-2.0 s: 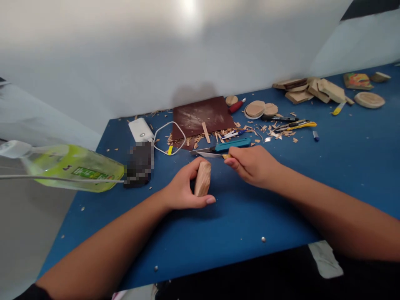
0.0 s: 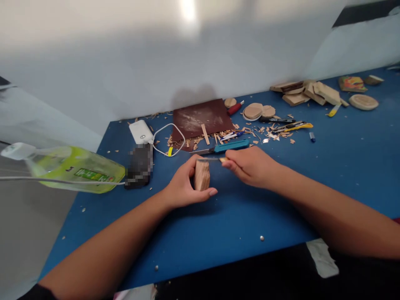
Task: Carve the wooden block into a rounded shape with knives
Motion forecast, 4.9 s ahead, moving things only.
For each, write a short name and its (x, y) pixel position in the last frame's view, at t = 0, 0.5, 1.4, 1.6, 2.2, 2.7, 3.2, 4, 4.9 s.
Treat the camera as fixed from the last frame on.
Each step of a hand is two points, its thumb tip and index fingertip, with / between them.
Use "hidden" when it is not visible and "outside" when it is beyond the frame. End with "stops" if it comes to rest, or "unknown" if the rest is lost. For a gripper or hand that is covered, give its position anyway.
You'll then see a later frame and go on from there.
slim yellow-handled carving knife: (219, 160) (214, 174) (223, 148) (218, 160) (224, 145) (215, 168) (215, 173) (217, 171) (230, 138)
left hand: (218, 194)/(206, 173) (219, 198)/(208, 176) (217, 203)/(208, 177) (216, 198)/(207, 174) (217, 202)/(209, 176) (219, 196)/(207, 174) (220, 190)/(207, 171) (220, 191)/(208, 170) (217, 206)/(206, 180)
right hand: (224, 162)/(233, 165) (219, 172)/(228, 171) (226, 154)/(235, 157) (223, 162)/(232, 165) (226, 151)/(235, 156) (221, 163)/(231, 164) (219, 178)/(229, 178) (220, 171)/(230, 170) (228, 144)/(237, 150)

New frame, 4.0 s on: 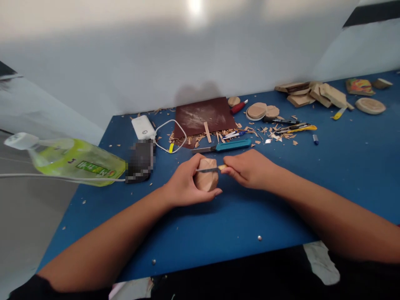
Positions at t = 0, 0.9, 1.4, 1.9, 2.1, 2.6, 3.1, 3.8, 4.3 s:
round wooden block: (207, 174) (204, 181) (199, 163) (207, 159) (207, 159) (208, 160) (209, 161) (203, 158) (203, 158)
slim yellow-handled carving knife: (217, 169) (233, 137) (225, 147) (224, 150) stops
left hand: (220, 189)/(208, 168) (216, 204)/(207, 178) (202, 174)/(205, 160) (200, 158)/(202, 157) (201, 158)/(203, 157) (202, 158)/(205, 157) (205, 161)/(207, 156) (206, 161)/(203, 154) (207, 163)/(203, 155)
right hand: (221, 170)/(230, 170) (230, 144)/(238, 150) (228, 153)/(226, 154) (224, 156)/(223, 157) (223, 156)/(223, 158) (223, 156)/(222, 159) (223, 156)/(222, 158) (225, 154)/(222, 154) (223, 159)/(223, 157)

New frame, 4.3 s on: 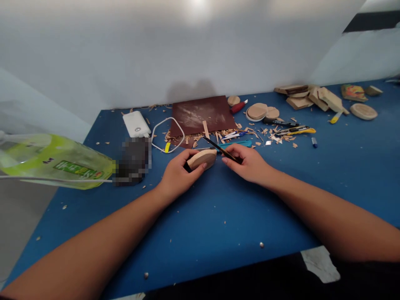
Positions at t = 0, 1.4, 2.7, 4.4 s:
slim yellow-handled carving knife: (224, 152) (219, 152) (216, 157) (217, 146)
left hand: (207, 165)/(202, 156) (203, 158)/(199, 142) unknown
right hand: (224, 160)/(223, 158) (226, 159)/(218, 164) (225, 166)/(208, 160) (216, 152)/(217, 151)

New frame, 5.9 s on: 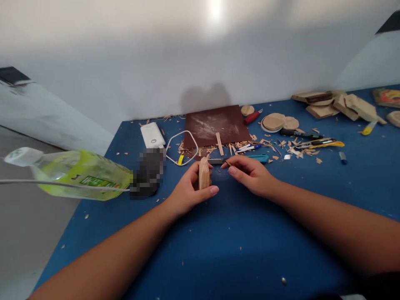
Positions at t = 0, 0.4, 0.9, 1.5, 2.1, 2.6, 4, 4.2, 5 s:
round wooden block: (204, 173) (208, 179) (210, 183) (206, 175) (210, 183) hidden (207, 178) (209, 180) (199, 173)
slim yellow-handled carving knife: (225, 163) (219, 184) (218, 188) (221, 174) (218, 185) (218, 179) (222, 176) (217, 186) (229, 150)
left hand: (218, 191)/(212, 170) (221, 198)/(218, 176) (223, 202)/(217, 183) (218, 192)/(213, 176) (224, 200)/(215, 184) unknown
right hand: (228, 172)/(224, 170) (225, 190)/(233, 191) (224, 191)/(231, 189) (225, 179)/(233, 178) (222, 189)/(230, 186) (224, 182)/(231, 178) (228, 183)/(234, 180) (224, 188)/(232, 185) (233, 154)/(242, 158)

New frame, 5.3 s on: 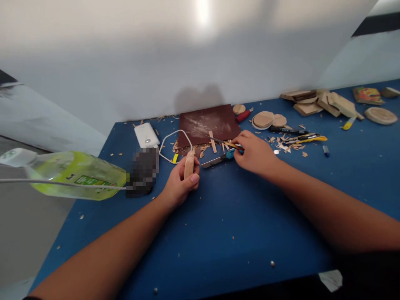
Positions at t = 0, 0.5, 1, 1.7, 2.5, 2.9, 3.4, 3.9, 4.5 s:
round wooden block: (189, 166) (190, 165) (194, 167) (196, 168) (197, 169) stops
slim yellow-handled carving knife: (229, 144) (232, 141) (248, 117) (236, 137) (245, 130) (238, 135) (235, 137) (233, 141) (249, 123)
teal utility knife: (230, 154) (230, 143) (239, 130) (231, 138) (236, 133) (230, 135) (227, 139) (225, 140) (244, 127)
left hand: (198, 175)/(198, 164) (200, 176)/(199, 164) (202, 179)/(201, 166) (204, 181)/(204, 168) (206, 184)/(205, 168) (207, 184)/(206, 168) stops
right hand: (236, 150)/(233, 145) (235, 145)/(240, 147) (243, 122)/(236, 132) (230, 150)/(227, 131) (237, 144)/(232, 133) (233, 151)/(227, 134) (229, 150)/(224, 138) (229, 158)/(221, 142) (241, 128)/(241, 131)

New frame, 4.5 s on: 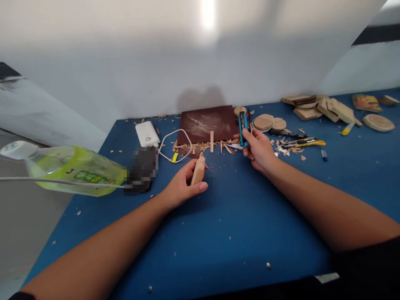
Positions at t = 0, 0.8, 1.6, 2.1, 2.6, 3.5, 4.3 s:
round wooden block: (198, 171) (199, 171) (199, 172) (199, 173) (200, 174) (202, 176) (204, 181)
slim yellow-handled carving knife: (249, 125) (252, 126) (253, 137) (222, 158) (221, 163) (214, 170) (215, 179)
teal utility knife: (244, 129) (246, 128) (236, 132) stops
left hand: (207, 186)/(206, 170) (207, 187)/(207, 170) (208, 187)/(207, 170) (210, 188)/(207, 170) (211, 188)/(208, 169) (214, 192)/(210, 170) (216, 199)/(211, 176)
right hand: (241, 130)/(241, 133) (242, 133)/(242, 133) (246, 132)/(245, 126) (227, 162)/(215, 156) (224, 168)/(214, 161) (219, 177)/(227, 177) (217, 182)/(227, 184)

